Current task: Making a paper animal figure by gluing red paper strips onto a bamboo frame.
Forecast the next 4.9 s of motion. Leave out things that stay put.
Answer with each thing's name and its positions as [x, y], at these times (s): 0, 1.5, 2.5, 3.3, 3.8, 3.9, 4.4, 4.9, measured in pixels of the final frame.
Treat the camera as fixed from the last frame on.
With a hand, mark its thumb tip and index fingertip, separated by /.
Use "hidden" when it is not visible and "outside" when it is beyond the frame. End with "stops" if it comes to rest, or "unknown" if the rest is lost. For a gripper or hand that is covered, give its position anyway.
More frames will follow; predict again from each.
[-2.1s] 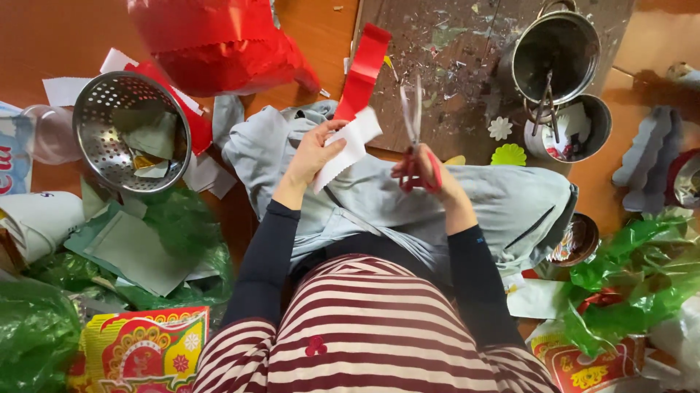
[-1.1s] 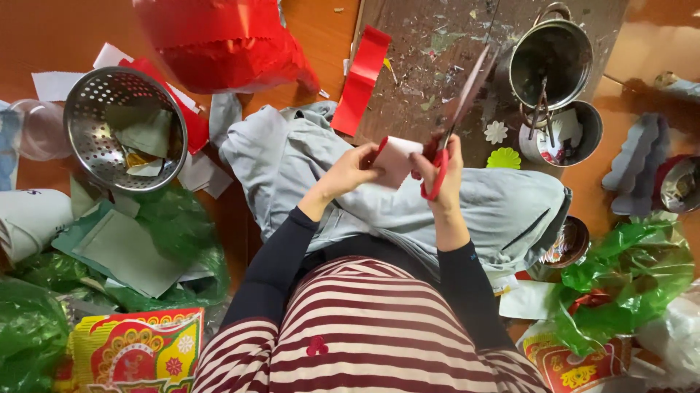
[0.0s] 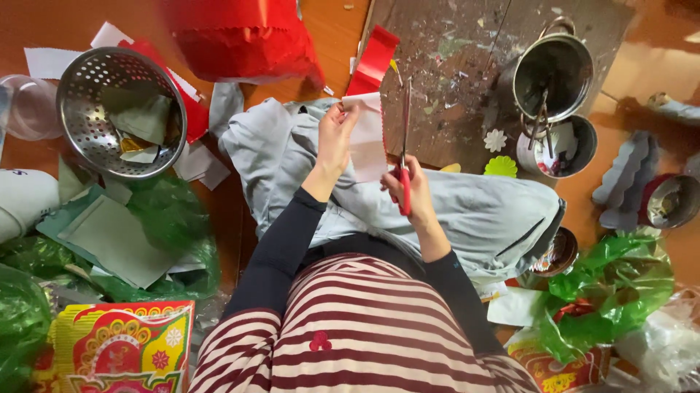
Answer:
red-handled scissors: [404, 158] [470, 126] stops
red paper strip with white back: [366, 135] [548, 196] [573, 219] stops
red paper strip with white back: [373, 61] [373, 61] [403, 69] [416, 106] [399, 110] stops
thin wooden glue stick: [538, 120] [538, 120] [551, 114] [504, 131] [414, 101] [408, 94] [405, 180] [422, 134]
left hand: [355, 108]/[358, 104] [379, 130]/[377, 116] [372, 109]/[371, 104] [390, 136]/[395, 128] [393, 143]/[388, 136] [393, 145]/[392, 140] [385, 139]/[394, 139] [379, 140]/[387, 139]
right hand: [383, 174]/[391, 161] [557, 199]/[585, 185] [539, 133]/[545, 126] [503, 145]/[493, 142] [432, 130]/[431, 126] [424, 121]/[424, 116] [427, 209]/[424, 202] [437, 171]/[433, 144]

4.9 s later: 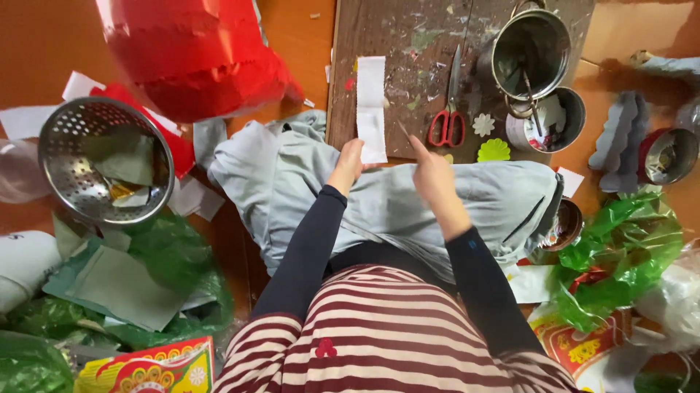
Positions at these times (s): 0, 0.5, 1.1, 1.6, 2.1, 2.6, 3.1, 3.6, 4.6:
red paper strip with white back: [371, 109] [369, 108] [372, 112] [372, 112] [371, 111] [373, 115] [386, 130] [389, 130] [168, 33]
thin wooden glue stick: [401, 128] [477, 73] [528, 107] stops
left hand: [362, 140]/[371, 137] [362, 141]/[372, 136] [365, 144]/[374, 139] [366, 145]/[374, 138] [365, 144]/[371, 139] [365, 145]/[372, 139] [357, 146]/[367, 140] [353, 142]/[360, 139] [36, 42]/[62, 36]
right hand: [422, 162]/[413, 136] [472, 116]/[474, 91] [469, 68]/[472, 53] [491, 60]/[488, 49] [557, 38]/[556, 37] [584, 127]/[602, 110] [382, 168]/[380, 162] [384, 162]/[385, 156] outside

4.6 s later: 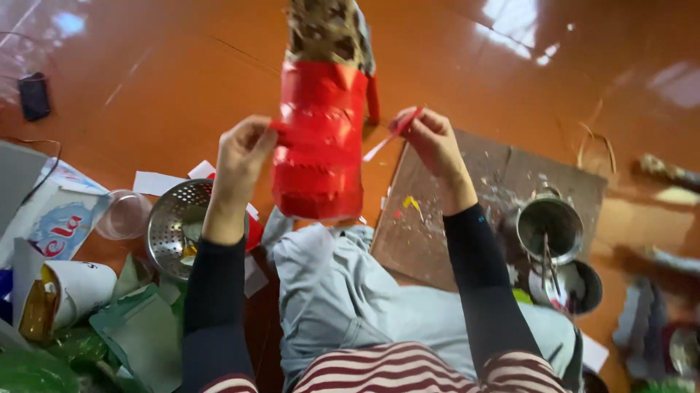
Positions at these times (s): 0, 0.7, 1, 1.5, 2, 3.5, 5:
red paper strip with white back: [334, 139] [331, 75] [339, 76] [336, 77] [337, 77] [355, 138] hidden
red paper and bamboo animal figure: [322, 115] [322, 115] [322, 115] [322, 115] [329, 107] [356, 156] [335, 56]
left hand: [276, 128]/[285, 129] [273, 46]/[286, 61] [285, 48]/[290, 69] [291, 51]/[293, 70] [294, 53]/[302, 67] [321, 111]/[341, 105] [297, 140]/[284, 120]
right hand: [411, 123]/[403, 130] [383, 77]/[377, 85] [386, 80]/[380, 86] [378, 84]/[372, 92] [380, 70]/[351, 69] [398, 148]/[398, 108] [333, 12]/outside

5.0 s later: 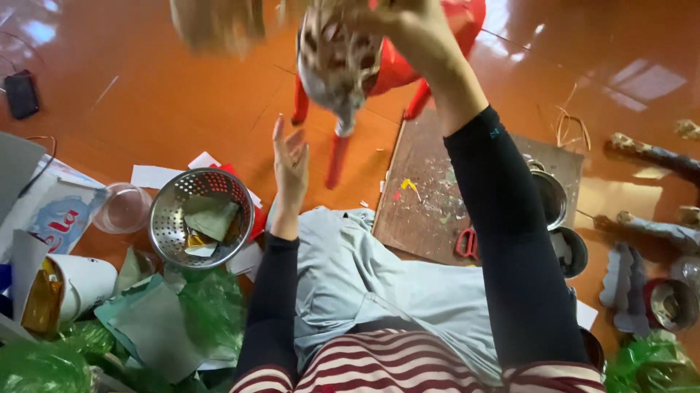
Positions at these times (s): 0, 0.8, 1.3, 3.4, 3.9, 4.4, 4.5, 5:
red paper and bamboo animal figure: [372, 55] [330, 88] [343, 85] [460, 75] [462, 75] [473, 56] [476, 51] [327, 75]
left hand: [306, 141]/[292, 121] [302, 155]/[300, 142] [308, 143]/[298, 129] [296, 206]/[266, 154] [314, 147]/[294, 112] [297, 118]/[289, 93] [280, 107]/[261, 77] [307, 145]/[306, 127]
right hand: [362, 10]/outside [357, 153]/[357, 123] [356, 123]/[354, 109] [618, 225]/[605, 215] unknown

